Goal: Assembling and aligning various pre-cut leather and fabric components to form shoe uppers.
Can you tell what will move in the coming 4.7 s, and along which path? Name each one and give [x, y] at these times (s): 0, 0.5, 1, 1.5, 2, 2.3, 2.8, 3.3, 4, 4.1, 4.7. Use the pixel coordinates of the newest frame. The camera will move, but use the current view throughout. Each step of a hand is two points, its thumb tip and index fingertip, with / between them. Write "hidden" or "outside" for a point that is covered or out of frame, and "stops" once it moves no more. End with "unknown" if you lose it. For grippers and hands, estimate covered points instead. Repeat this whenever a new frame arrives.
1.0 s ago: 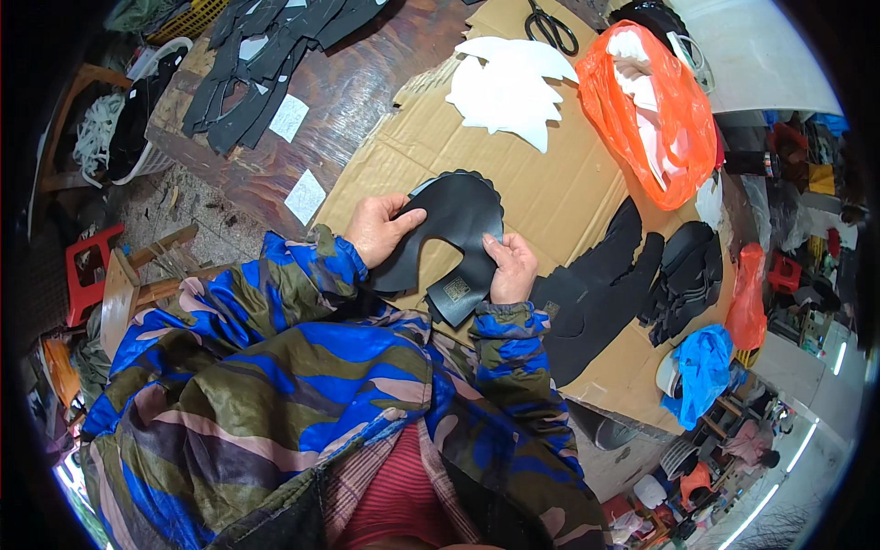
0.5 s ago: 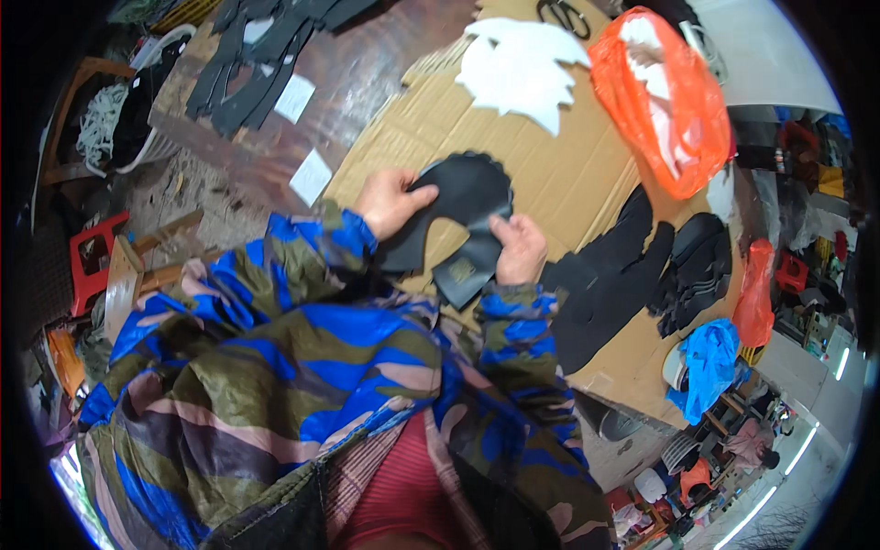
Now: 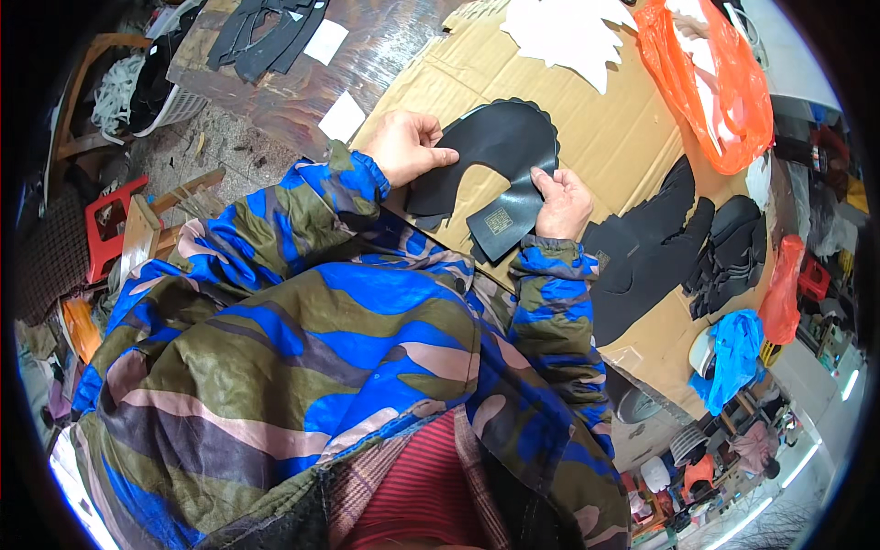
black U-shaped leather shoe upper: [498, 148] [499, 145] [511, 134] [515, 157] [513, 166] [516, 167] [486, 134] [512, 143] [487, 142] [490, 146] [498, 140]
left hand: [450, 154]/[429, 151] [452, 157]/[427, 155] [486, 207]/[524, 168] [449, 238]/[543, 179] [450, 244]/[536, 199] [450, 252]/[531, 216] [498, 239]/[524, 160] [542, 206]/[545, 115] [452, 246]/[478, 159] [450, 258]/[479, 173] [531, 206]/[530, 193]
right hand: [535, 171]/[543, 180] [537, 167]/[544, 178] [536, 173]/[544, 184] [524, 207]/[539, 200] [505, 232]/[530, 225] [536, 240]/[556, 240] [489, 169]/[526, 138] [499, 161]/[546, 130] [502, 159]/[548, 134] [506, 162]/[553, 138] [595, 235]/[581, 215]

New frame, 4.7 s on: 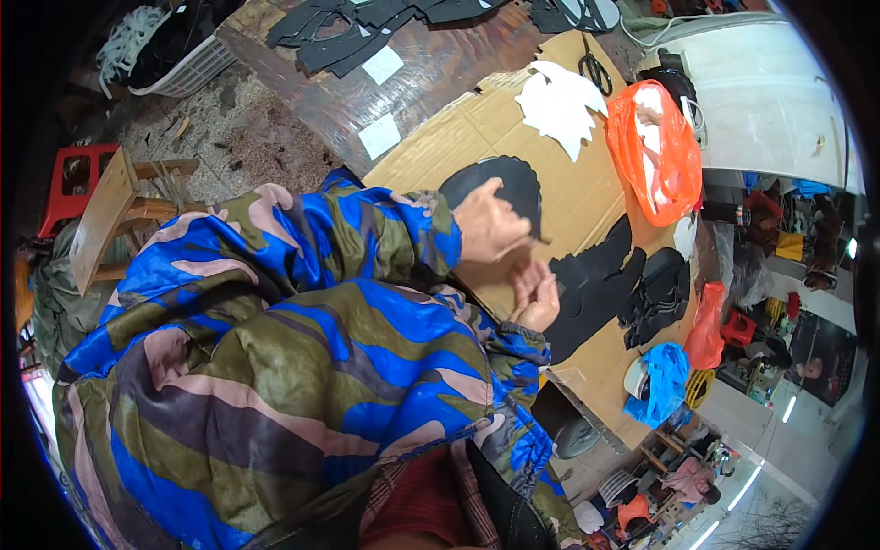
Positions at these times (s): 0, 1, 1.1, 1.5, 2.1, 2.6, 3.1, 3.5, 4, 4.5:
black U-shaped leather shoe upper: [500, 187] [508, 192] [509, 194] [496, 186] [494, 186] [492, 202] [614, 250] [695, 274] [660, 278] [710, 285]
left hand: [518, 240]/[518, 231] [515, 258]/[543, 197] [505, 244]/[525, 179] [450, 266]/[461, 185] [425, 279]/[456, 210] [429, 259]/[444, 226] [447, 270]/[449, 267] [451, 263]/[455, 260] [457, 256]/[463, 253] [463, 255]/[467, 253]
right hand: [554, 273]/[541, 258] [498, 209]/[527, 191] [507, 207]/[536, 187] [526, 195]/[555, 183] [507, 222]/[534, 200] [511, 242]/[526, 231] [630, 281]/[640, 274] [712, 311]/[710, 309] [677, 302]/[684, 311] [713, 318]/[716, 321]

